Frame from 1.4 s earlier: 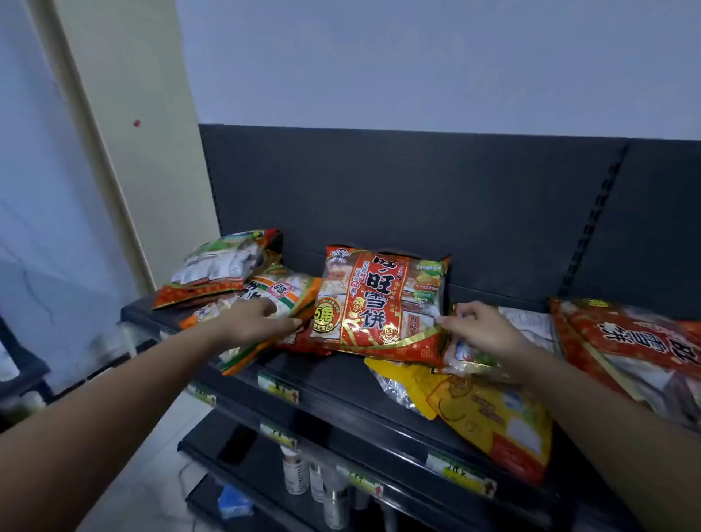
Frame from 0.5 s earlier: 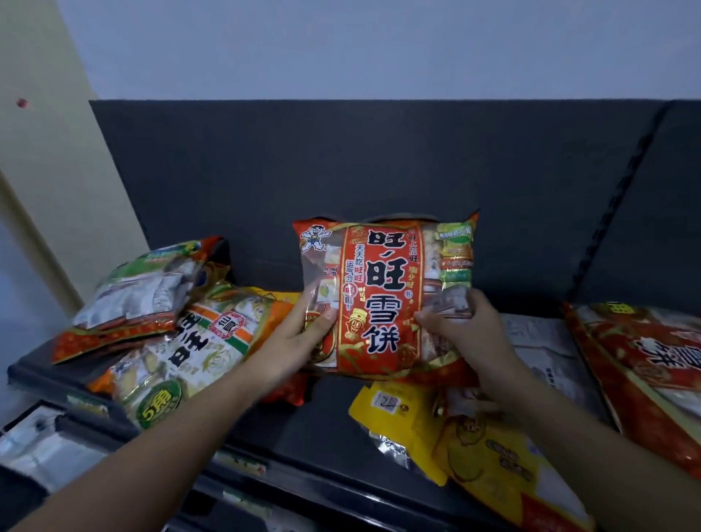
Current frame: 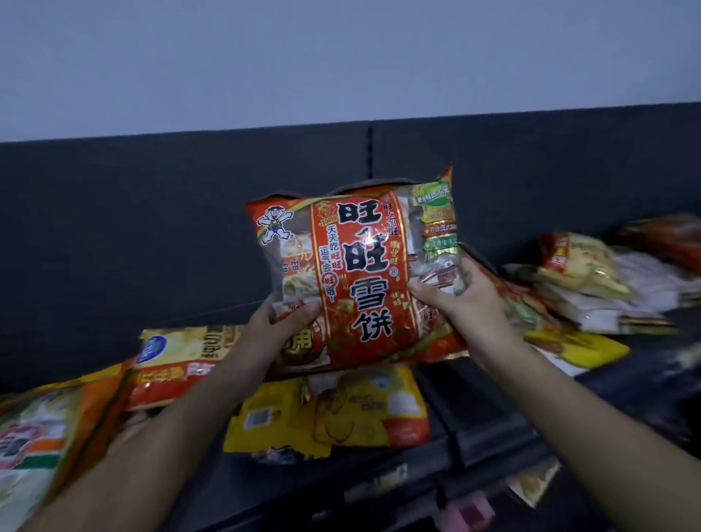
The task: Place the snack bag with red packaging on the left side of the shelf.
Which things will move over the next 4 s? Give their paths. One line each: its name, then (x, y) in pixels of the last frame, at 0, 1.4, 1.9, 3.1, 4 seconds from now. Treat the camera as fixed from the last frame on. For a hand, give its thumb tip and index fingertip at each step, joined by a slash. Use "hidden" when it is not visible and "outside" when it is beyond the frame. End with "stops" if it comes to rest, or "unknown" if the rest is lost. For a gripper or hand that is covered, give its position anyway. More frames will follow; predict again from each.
red snow rice cracker bag: (359, 280) outside outside outside outside
left hand: (324, 308)/(312, 294) outside outside outside outside
right hand: (407, 284)/(425, 259) outside outside outside outside

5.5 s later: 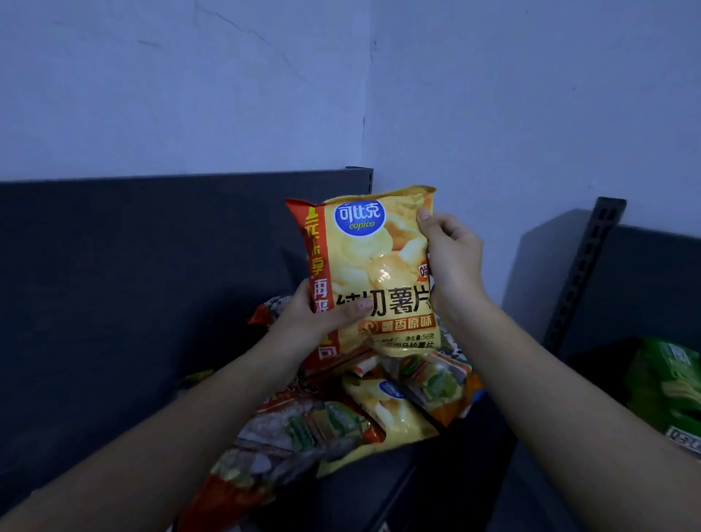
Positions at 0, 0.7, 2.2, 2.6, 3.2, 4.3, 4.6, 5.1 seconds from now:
yellow potato chip bag: (370, 280) (266, 365) (241, 452) outside hidden hidden hidden hidden
yellow potato chip bag: (386, 411) (386, 411) (445, 475) outside outside hidden hidden hidden
left hand: (380, 304)/(349, 277) (265, 395)/(244, 356) (231, 489)/(212, 418) outside unknown
right hand: (420, 209)/(413, 224) (415, 411)/(419, 422) (481, 448)/(519, 448) unknown

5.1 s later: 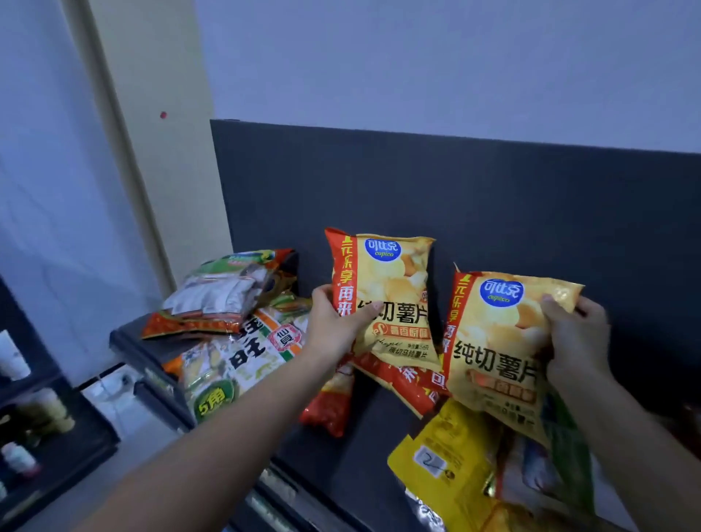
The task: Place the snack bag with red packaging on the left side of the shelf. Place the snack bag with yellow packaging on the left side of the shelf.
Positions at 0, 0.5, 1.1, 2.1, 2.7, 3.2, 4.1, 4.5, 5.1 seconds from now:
yellow potato chip bag: (383, 298) (398, 323) (350, 381) (350, 381) (350, 381) (350, 381) hidden hidden hidden
yellow potato chip bag: (504, 346) (483, 377) (412, 352) (412, 352) (412, 352) hidden hidden hidden hidden
white and orange senbei cracker bag: (246, 356) (246, 356) (256, 364) (270, 363) (360, 315) (578, 395) hidden hidden hidden
left hand: (381, 303)/(344, 290) (413, 317)/(392, 283) (251, 337)/(239, 310) (239, 387)/(227, 374) (316, 334)/(290, 269) (485, 416)/(462, 285) unknown
right hand: (547, 291)/(566, 288) (452, 352)/(468, 354) (306, 334)/(326, 298) (299, 305)/(325, 293) (443, 314)/(456, 307) (697, 514)/(696, 464) unknown

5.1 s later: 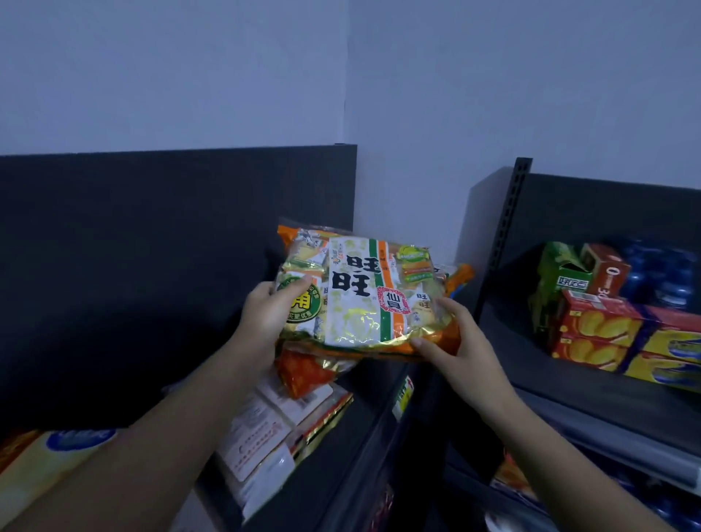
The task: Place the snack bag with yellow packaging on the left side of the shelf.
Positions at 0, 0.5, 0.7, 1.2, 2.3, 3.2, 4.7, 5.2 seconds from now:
white and orange senbei cracker bag: (364, 293) (395, 217) (396, 226) (385, 233) (397, 236) stops
white and orange senbei cracker bag: (455, 276) (455, 276) (455, 276) (455, 276) (446, 270) (430, 262) (448, 291) (448, 291)
yellow and white walnut pouch: hidden hidden hidden hidden (440, 303) (443, 283) (379, 320) (232, 323)
left hand: (313, 276)/(302, 287) (386, 237)/(361, 197) (379, 239)/(364, 215) (368, 239)/(353, 218) (417, 306)/(427, 280) (413, 264)/(420, 247) (387, 338)/(378, 329) (241, 346)/(232, 335)
right hand: (410, 338)/(430, 294) (434, 227)/(439, 217) (425, 224)/(431, 217) (405, 233)/(409, 226) (448, 298)/(455, 293) (449, 283)/(448, 275) (399, 335)/(396, 326) (269, 343)/(261, 334)

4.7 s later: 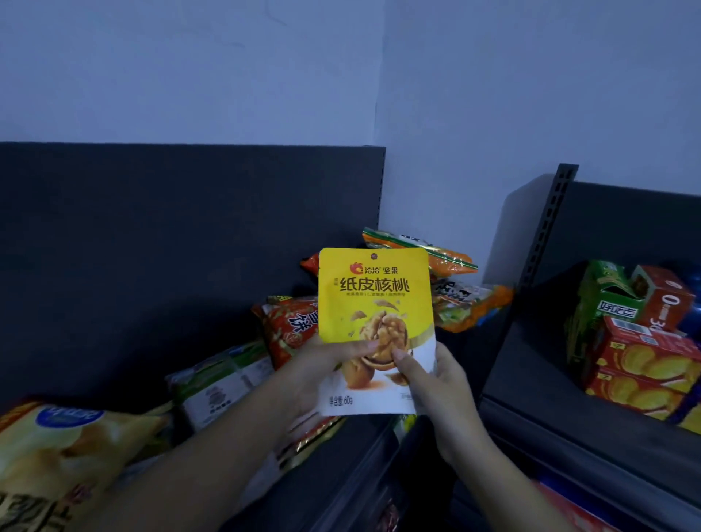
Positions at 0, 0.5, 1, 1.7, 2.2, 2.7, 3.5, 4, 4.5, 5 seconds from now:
yellow and white walnut pouch: (377, 331) (221, 319) (55, 348) outside outside hidden hidden hidden hidden hidden
yellow potato chip bag: (60, 466) (60, 466) (60, 466) (44, 484) (19, 449) outside hidden hidden hidden hidden
left hand: (382, 351)/(377, 340) (226, 343)/(221, 331) (71, 376)/(58, 378) outside outside unknown
right hand: (396, 350)/(396, 340) (255, 344)/(251, 334) (257, 383)/(247, 380) (5, 494)/(32, 516) outside outside unknown

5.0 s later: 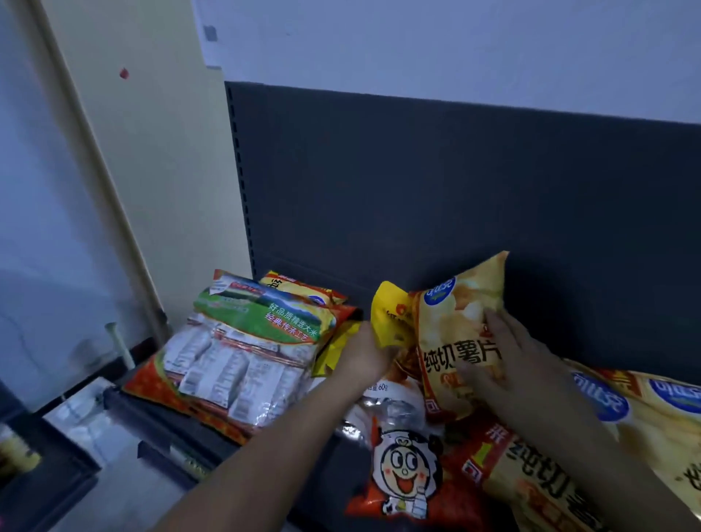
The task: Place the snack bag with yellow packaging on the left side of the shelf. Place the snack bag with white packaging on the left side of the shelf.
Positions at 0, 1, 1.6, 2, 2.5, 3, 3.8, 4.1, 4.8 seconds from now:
yellow and white walnut pouch: (392, 346) (381, 363) (381, 363) (381, 363) (381, 363) hidden hidden hidden hidden
red-edged clear cracker bag with green label: (241, 356) (253, 358) (229, 361) (290, 338) outside hidden hidden hidden hidden
left hand: (399, 344)/(380, 334) (209, 330)/(193, 340) (168, 337)/(158, 337) (202, 302)/(200, 298) outside unknown
right hand: (456, 355)/(487, 300) (270, 413)/(276, 413) (248, 395)/(257, 386) (328, 401)/(340, 390) unknown

